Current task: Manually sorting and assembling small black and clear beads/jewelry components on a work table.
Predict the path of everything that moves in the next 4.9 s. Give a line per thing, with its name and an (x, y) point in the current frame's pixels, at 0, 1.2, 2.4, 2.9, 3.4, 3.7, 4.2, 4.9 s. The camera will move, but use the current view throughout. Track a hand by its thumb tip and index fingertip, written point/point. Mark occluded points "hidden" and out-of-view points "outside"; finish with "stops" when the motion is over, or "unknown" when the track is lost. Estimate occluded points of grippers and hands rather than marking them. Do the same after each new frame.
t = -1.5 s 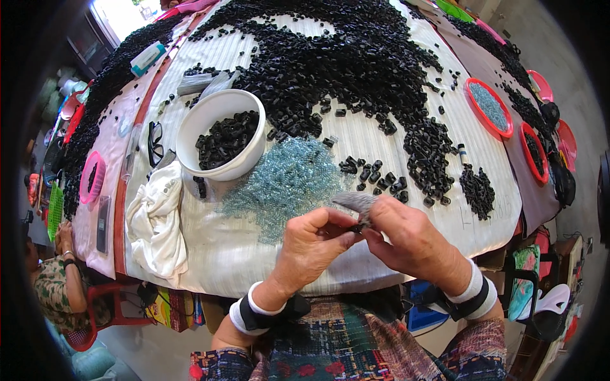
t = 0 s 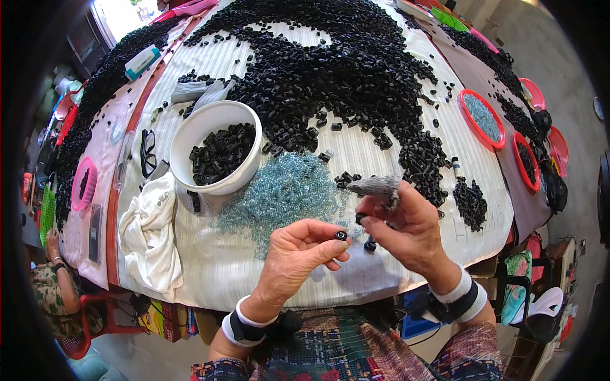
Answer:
black plastic socket cap: (341, 235) (339, 240) (338, 242) (342, 241) (339, 245) (340, 248) hidden hidden
small black plastic insert: (360, 218) (343, 232) hidden hidden hidden hidden hidden hidden
left hand: (339, 242)/(339, 232) (339, 250)/(335, 238) (333, 238)/(337, 234) (336, 240)/(339, 239) (334, 244)/(339, 246) (335, 246)/(340, 246) (197, 152)/(212, 155) (339, 215)/(337, 208)
right hand: (367, 221)/(366, 191) (351, 235)/(352, 215) (332, 256)/(345, 235) (335, 252)/(350, 235) (339, 256)/(352, 243) (339, 259)/(342, 237) (399, 186)/(402, 178) (357, 222)/(354, 198)

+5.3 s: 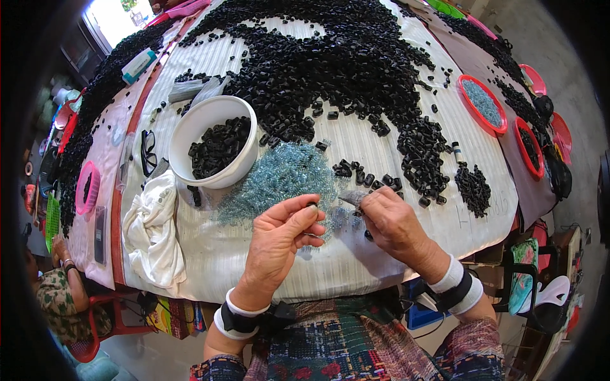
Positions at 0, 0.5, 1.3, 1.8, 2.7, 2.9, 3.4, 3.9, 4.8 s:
black plastic socket cap: (313, 206) (332, 223) (339, 226) (340, 225) (326, 218) (325, 218) (323, 221) (331, 227) (347, 228)
left hand: (308, 210)/(315, 197) (328, 230)/(329, 218) (337, 233)/(336, 218) (337, 232)/(338, 218) (321, 225)/(322, 213) (318, 225)/(321, 215) (318, 227)/(320, 215) (325, 233)/(326, 222) (342, 237)/(343, 224)
right hand: (370, 215)/(358, 200) (367, 218)/(361, 202) (356, 226)/(344, 207) (355, 230)/(348, 210) (374, 226)/(362, 212) (364, 236)/(358, 229) (407, 196)/(402, 182) (385, 200)/(376, 188) (358, 222)/(357, 202)

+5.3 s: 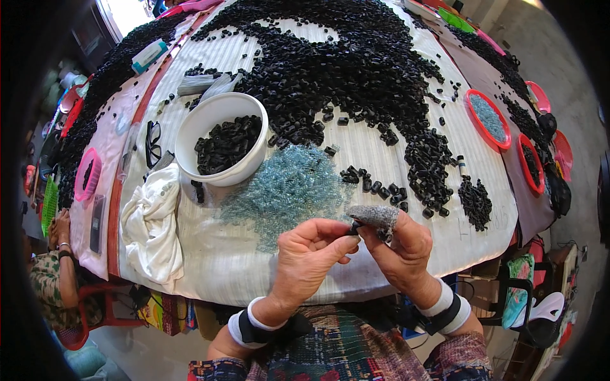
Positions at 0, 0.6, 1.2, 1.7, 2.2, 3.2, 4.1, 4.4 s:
right hand: (362, 230)/(363, 214) (365, 232)/(362, 215) (361, 222)/(360, 211) (365, 223)/(362, 210) (360, 222)/(359, 211) (340, 250)/(356, 231) (343, 247)/(361, 235) (346, 245)/(368, 240)

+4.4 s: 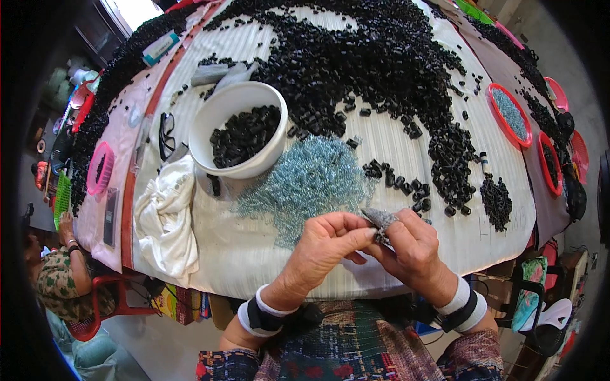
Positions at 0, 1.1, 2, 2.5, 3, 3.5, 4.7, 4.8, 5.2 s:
black plastic socket cap: (376, 231) (293, 178) hidden hidden hidden hidden hidden hidden hidden
black plastic socket cap: hidden hidden hidden (347, 229) (362, 231) (369, 238) (359, 231) (358, 230) (362, 234)
left hand: (365, 228)/(367, 229) (279, 181)/(288, 179) (358, 241)/(360, 233) (340, 231)/(346, 223) (357, 238)/(361, 225) (367, 249)/(367, 231) (352, 239)/(356, 228) (351, 238)/(355, 227) (355, 241)/(358, 233)
right hand: (366, 242)/(389, 238) (419, 195)/(417, 175) (374, 250)/(359, 229) (388, 214)/(381, 204) (386, 230)/(384, 208) (382, 237)/(384, 218) (428, 213)/(429, 198) (429, 218)/(430, 206) (424, 213)/(421, 200)

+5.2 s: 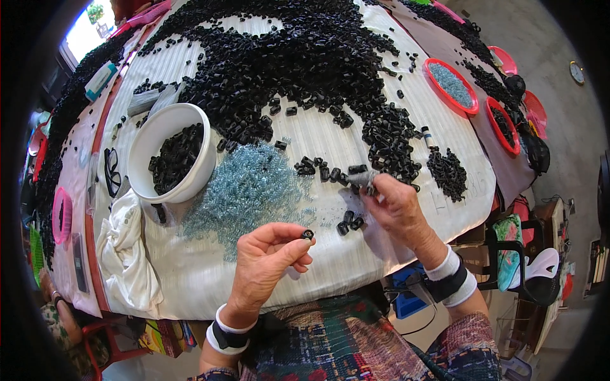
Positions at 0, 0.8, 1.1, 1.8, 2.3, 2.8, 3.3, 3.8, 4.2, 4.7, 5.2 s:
black plastic socket cap: (307, 234) (305, 233) (306, 232) (307, 230) (307, 219) (307, 225) (312, 226) (311, 227) (314, 229) (311, 223) (313, 228)
left hand: (301, 242)/(303, 233) (301, 239)/(301, 230) (302, 239)/(303, 230) (302, 236)/(303, 227) (303, 227)/(305, 215) (304, 233)/(304, 221) (308, 236)/(308, 222) (310, 238)/(308, 224) (312, 236)/(313, 224) (305, 227)/(309, 224) (306, 231)/(311, 226)
right hand: (372, 200)/(366, 188) (386, 186)/(379, 172) (370, 172)/(366, 158) (327, 160)/(322, 148) (327, 224)/(325, 212) (323, 234)/(316, 217) (328, 220)/(321, 202) (326, 222)/(322, 210) (329, 232)/(327, 223) (318, 236)/(323, 218) (311, 242)/(326, 228)

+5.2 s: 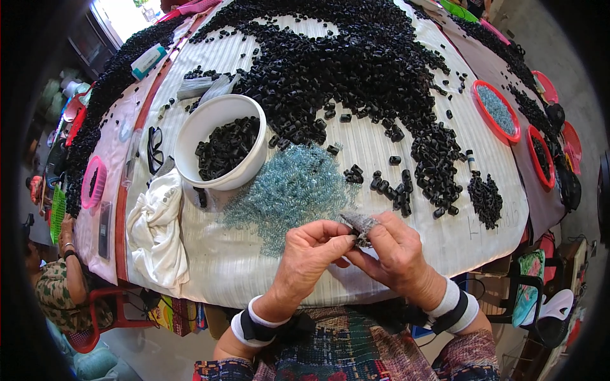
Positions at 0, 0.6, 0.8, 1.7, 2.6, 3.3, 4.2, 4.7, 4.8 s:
black plastic socket cap: (354, 235) (341, 243) (285, 193) hidden hidden hidden hidden hidden hidden
black plastic socket cap: hidden hidden hidden (383, 239) (336, 230) (366, 238) (357, 240) (351, 234) (358, 234)
left hand: (347, 238)/(352, 233) (334, 246)/(338, 245) (274, 195)/(283, 194) (294, 217)/(304, 212) (331, 233)/(334, 225) (366, 250)/(366, 234) (357, 245)/(359, 234) (348, 239)/(352, 228) (353, 240)/(355, 229)
right hand: (350, 248)/(367, 237) (343, 262)/(352, 240) (406, 199)/(408, 176) (389, 245)/(390, 231) (409, 230)/(406, 218) (391, 244)/(390, 224) (367, 242)/(378, 232) (364, 238)/(375, 231) (368, 241)/(378, 235)

